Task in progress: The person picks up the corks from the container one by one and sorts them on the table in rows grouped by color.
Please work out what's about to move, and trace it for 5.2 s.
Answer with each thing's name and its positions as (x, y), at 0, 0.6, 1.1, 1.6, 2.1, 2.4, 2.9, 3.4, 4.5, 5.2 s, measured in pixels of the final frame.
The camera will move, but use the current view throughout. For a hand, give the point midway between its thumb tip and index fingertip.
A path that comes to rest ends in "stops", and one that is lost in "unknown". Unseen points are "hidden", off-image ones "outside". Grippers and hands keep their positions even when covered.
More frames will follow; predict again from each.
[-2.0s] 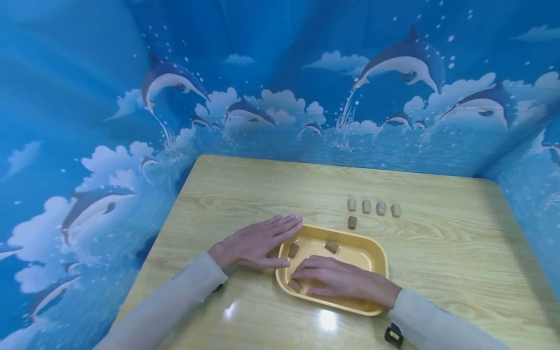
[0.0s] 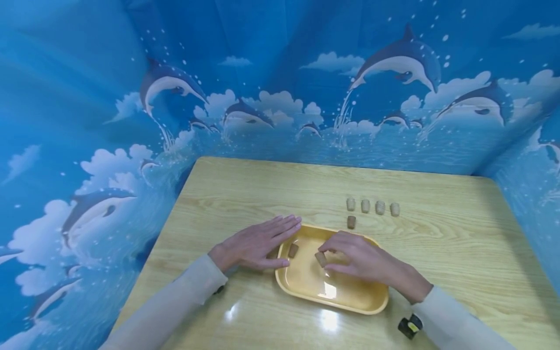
brown cork: (321, 259) (342, 235) (355, 222) (362, 214) (364, 213) (363, 214) (364, 217) (365, 221) (365, 223) (361, 222)
right hand: (321, 261) (344, 238) (357, 225) (364, 217) (366, 216) (365, 216) (367, 219) (367, 221) stops

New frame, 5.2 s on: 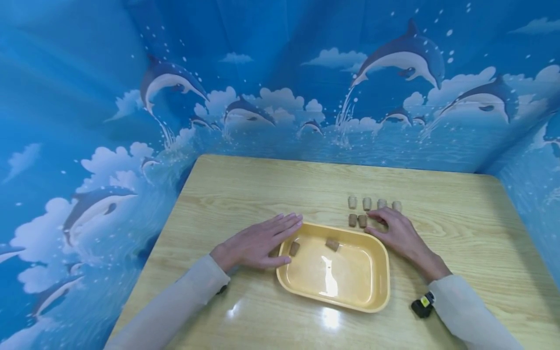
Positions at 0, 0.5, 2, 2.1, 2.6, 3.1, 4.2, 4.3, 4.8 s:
right hand: (367, 222) (366, 221) (367, 222) (368, 222) (369, 221) (369, 217) (320, 242) (316, 243) (308, 247)

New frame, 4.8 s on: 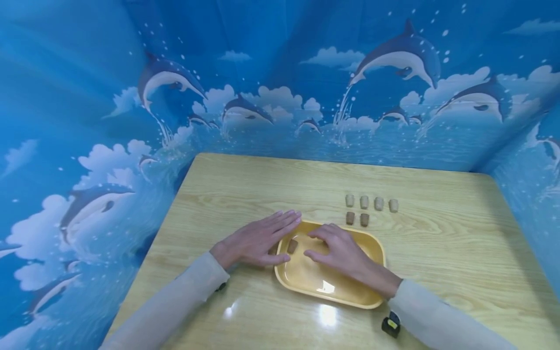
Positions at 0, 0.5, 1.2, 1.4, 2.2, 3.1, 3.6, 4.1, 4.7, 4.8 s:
brown cork: (292, 246) (292, 246) (291, 247) (296, 249) (296, 254) (301, 258) (305, 256) (315, 254) (329, 243) (334, 240)
right hand: (306, 245) (301, 248) (293, 254) (295, 256) (294, 260) (297, 262) (304, 259) (315, 254) (330, 244) (333, 242)

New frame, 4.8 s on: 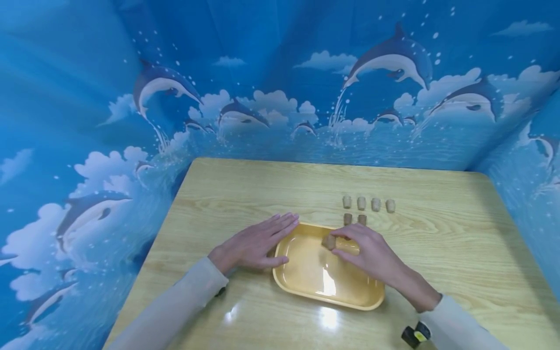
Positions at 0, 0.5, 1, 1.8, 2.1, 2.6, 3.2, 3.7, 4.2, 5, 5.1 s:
brown cork: (331, 242) (350, 224) (367, 217) (378, 215) (377, 218) stops
right hand: (331, 244) (351, 227) (368, 218) (380, 216) (379, 217) stops

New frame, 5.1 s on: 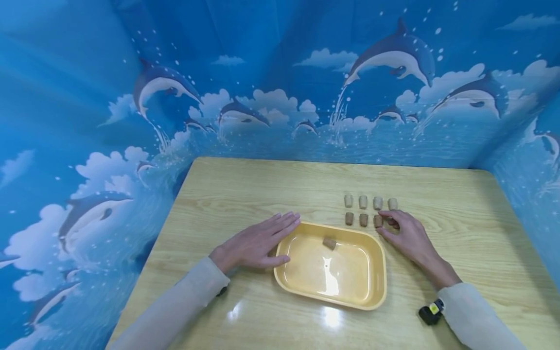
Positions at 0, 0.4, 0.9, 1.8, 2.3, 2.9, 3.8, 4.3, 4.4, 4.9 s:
brown cork: (329, 243) (329, 243) (329, 243) (329, 243) (329, 243) (329, 243) (329, 247) (327, 253) (327, 254) (323, 256)
right hand: (379, 220) (380, 220) (381, 220) (358, 226) (340, 242) (331, 247) (331, 250) (326, 253) stops

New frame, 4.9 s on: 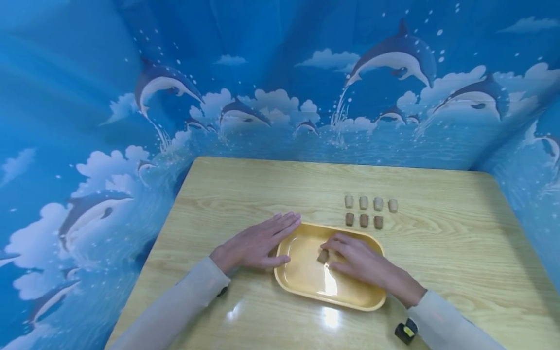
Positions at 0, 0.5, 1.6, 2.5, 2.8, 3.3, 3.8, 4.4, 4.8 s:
brown cork: (324, 257) (324, 262) (328, 260) (352, 241) (361, 232) (376, 222) (384, 220) (391, 218) (394, 218)
right hand: (325, 257) (325, 262) (328, 262) (353, 245) (363, 236) (378, 226) (386, 222) (393, 221) (397, 222)

